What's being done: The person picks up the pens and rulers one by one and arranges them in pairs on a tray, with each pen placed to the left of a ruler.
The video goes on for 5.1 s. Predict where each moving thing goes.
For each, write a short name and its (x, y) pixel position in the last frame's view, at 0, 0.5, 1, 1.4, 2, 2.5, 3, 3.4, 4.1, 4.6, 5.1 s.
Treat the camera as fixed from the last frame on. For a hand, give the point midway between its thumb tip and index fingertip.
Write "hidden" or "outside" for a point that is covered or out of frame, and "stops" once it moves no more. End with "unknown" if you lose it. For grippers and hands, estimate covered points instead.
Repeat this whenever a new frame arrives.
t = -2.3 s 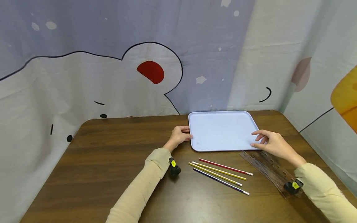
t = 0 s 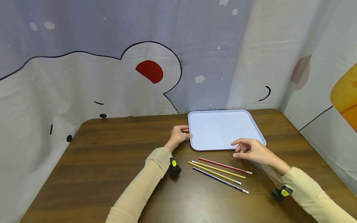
right hand: (230, 150) (227, 154) (225, 156) (224, 158) (224, 161) (224, 163) stops

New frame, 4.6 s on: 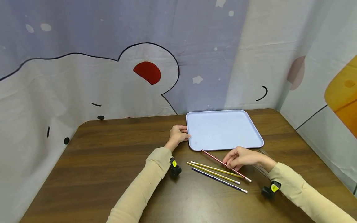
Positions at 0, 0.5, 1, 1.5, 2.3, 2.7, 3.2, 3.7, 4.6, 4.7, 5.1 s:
red pencil: (226, 165) (225, 166) (223, 165) (222, 161) (217, 152) (216, 149) (213, 144) (210, 142) (206, 138) stops
right hand: (223, 165) (222, 165) (220, 163) (219, 160) (215, 152) (213, 148) (210, 144) (207, 142) (204, 138) stops

